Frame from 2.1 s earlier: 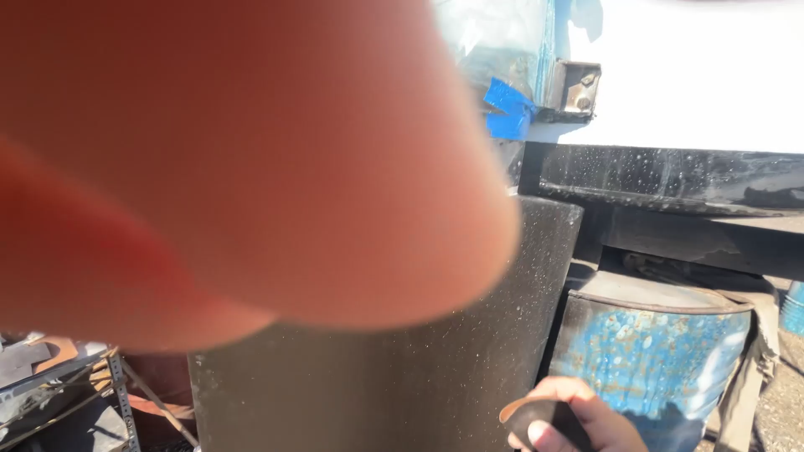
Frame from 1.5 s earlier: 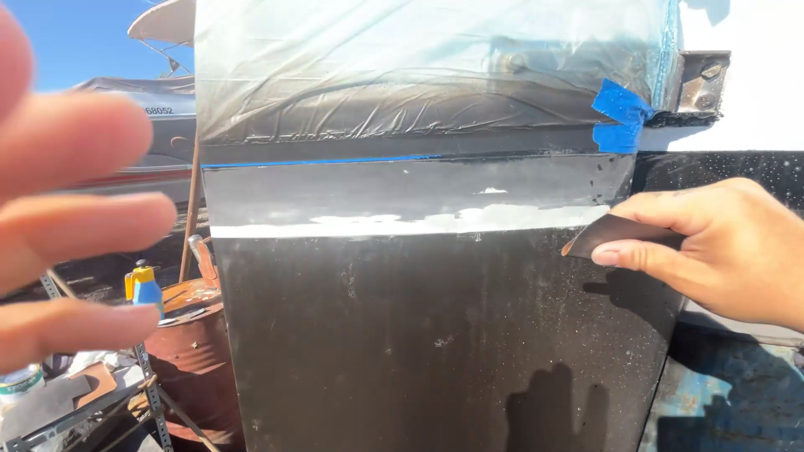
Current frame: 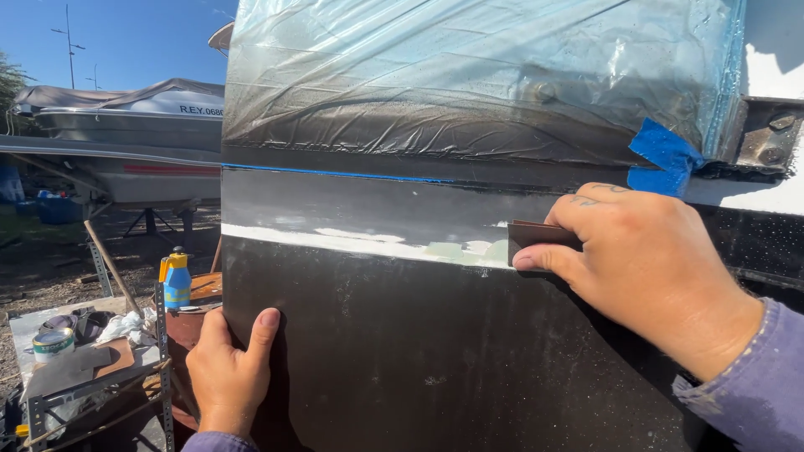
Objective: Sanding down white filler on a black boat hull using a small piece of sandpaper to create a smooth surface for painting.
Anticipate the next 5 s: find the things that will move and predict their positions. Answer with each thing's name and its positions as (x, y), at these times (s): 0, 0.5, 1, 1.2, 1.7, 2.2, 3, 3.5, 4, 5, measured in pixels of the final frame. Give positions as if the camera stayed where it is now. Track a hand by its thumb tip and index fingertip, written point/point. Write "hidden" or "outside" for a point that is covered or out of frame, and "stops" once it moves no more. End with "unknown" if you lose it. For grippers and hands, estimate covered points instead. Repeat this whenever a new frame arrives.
small dark piece of sandpaper: (536, 239) (583, 240) (510, 236) (565, 232) (528, 242) (532, 236) (441, 233) (494, 237) (465, 237) (446, 227)
right hand: (526, 265)/(564, 241) (548, 271)/(601, 245) (501, 267)/(556, 243) (539, 271)/(593, 248) (521, 277)/(574, 250) (504, 267)/(559, 248) (434, 264)/(490, 245) (469, 269)/(525, 249) (454, 266)/(510, 248) (437, 256)/(497, 235)

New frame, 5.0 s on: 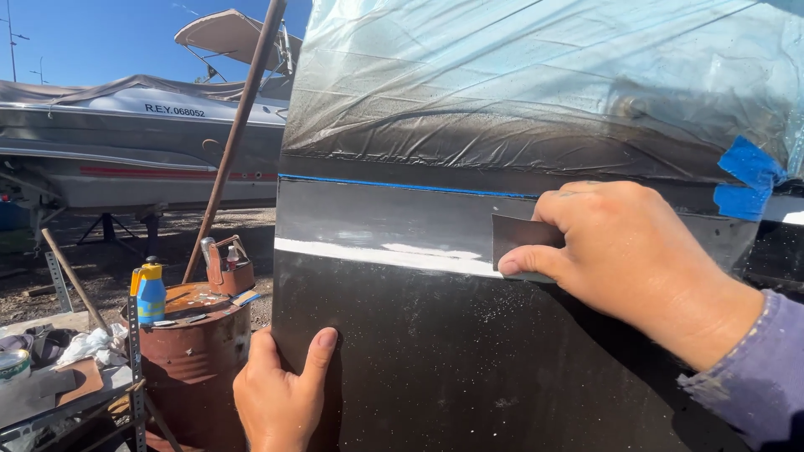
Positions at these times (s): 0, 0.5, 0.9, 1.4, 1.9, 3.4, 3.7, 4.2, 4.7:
small dark piece of sandpaper: (521, 237) (563, 245) (525, 233) (547, 244) (545, 244) (704, 290) (601, 271) (546, 256) (559, 257)
left hand: (328, 335)/(295, 347) (329, 337)/(292, 346) (329, 334)/(294, 344) (329, 336)/(295, 345) (335, 336)/(300, 344) (511, 373)/(510, 335) (320, 326)/(285, 336) (310, 325)/(287, 336) (307, 323)/(289, 343)
right hand: (513, 269)/(577, 246) (533, 272)/(603, 252) (510, 263)/(574, 243) (526, 272)/(589, 251) (520, 266)/(590, 249) (738, 298)/(713, 277) (591, 292)/(601, 260) (534, 274)/(574, 254) (549, 273)/(587, 259)

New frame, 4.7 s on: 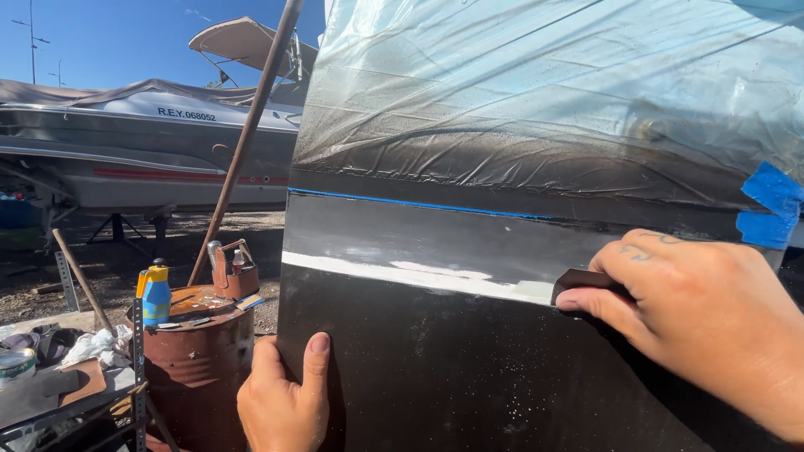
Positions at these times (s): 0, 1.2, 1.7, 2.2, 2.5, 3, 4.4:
small dark piece of sandpaper: (580, 284) (536, 270) (587, 280) (528, 266) (537, 266) (583, 265) (609, 280)
right hand: (570, 300)/(610, 287) (521, 292)/(576, 273) (569, 304)/(624, 284) (510, 286)/(564, 267) (518, 286)/(581, 272) (564, 286)/(616, 269) (587, 304)/(658, 292)

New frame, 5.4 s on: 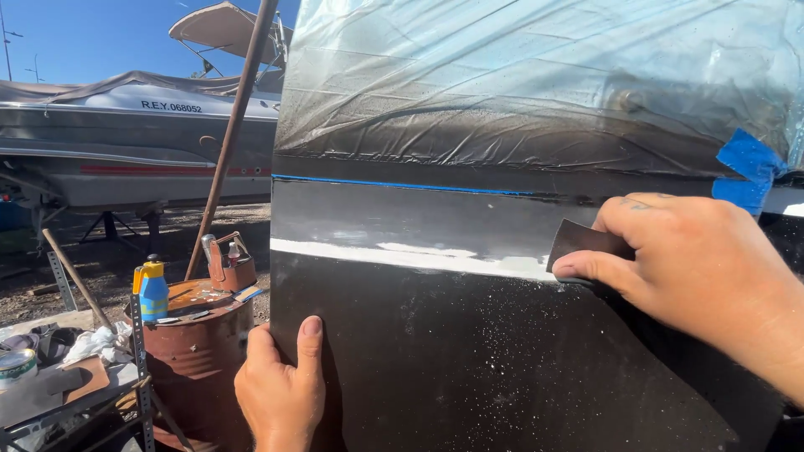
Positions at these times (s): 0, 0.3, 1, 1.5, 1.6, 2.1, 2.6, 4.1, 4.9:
small dark piece of sandpaper: (583, 244) (562, 257) (587, 242) (748, 284) (728, 311) (700, 304) (536, 262) (534, 257) (558, 263)
left hand: (309, 323)/(288, 345) (314, 325)/(293, 344) (307, 324)/(288, 344) (328, 328)/(267, 290) (416, 326)/(346, 274) (535, 411)/(527, 380) (294, 319)/(288, 347) (301, 317)/(283, 363) (304, 317)/(281, 363)
right hand: (563, 270)/(632, 251) (544, 273)/(610, 258) (567, 268)/(636, 249) (699, 296)/(746, 311) (687, 304)/(718, 326) (671, 317)/(706, 329) (529, 281)/(572, 260) (525, 282)/(585, 261) (546, 284)/(614, 272)

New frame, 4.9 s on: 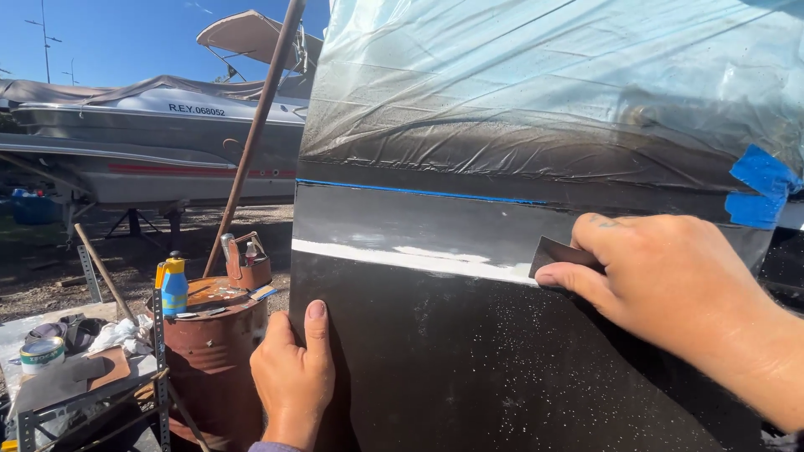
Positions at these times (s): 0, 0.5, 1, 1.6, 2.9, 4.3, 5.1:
small dark piece of sandpaper: (559, 257) (519, 255) (580, 257) (580, 256) (568, 255) (658, 259) (581, 272)
left hand: (315, 308)/(293, 351) (314, 309)/(300, 349) (314, 310)/(297, 353) (319, 310)/(298, 349) (324, 310)/(312, 333) (402, 317)/(370, 279) (336, 285)/(307, 300)
right hand: (547, 278)/(613, 266) (506, 274)/(567, 262) (558, 284)/(637, 274) (558, 282)/(641, 273) (544, 277)/(624, 277) (645, 264)/(627, 254) (592, 287)/(624, 286)

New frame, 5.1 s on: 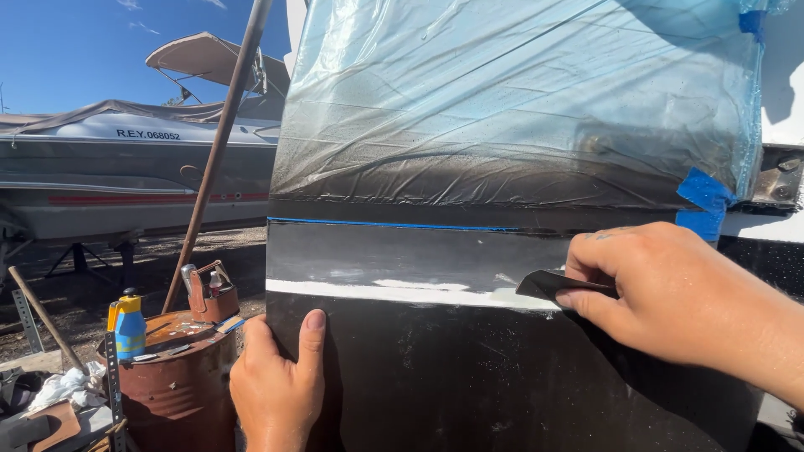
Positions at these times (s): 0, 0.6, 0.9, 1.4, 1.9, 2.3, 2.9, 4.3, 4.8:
small dark piece of sandpaper: (557, 286) (582, 285) (578, 286) (571, 293) (570, 293) (526, 284) (555, 273) (500, 274) (549, 272)
right hand: (569, 301)/(597, 297) (574, 299)/(567, 275) (563, 297)/(572, 277) (554, 305)/(570, 284) (551, 304)/(577, 287) (517, 295)/(548, 287) (534, 290)/(606, 290) (483, 292)/(546, 282) (532, 291)/(601, 289)

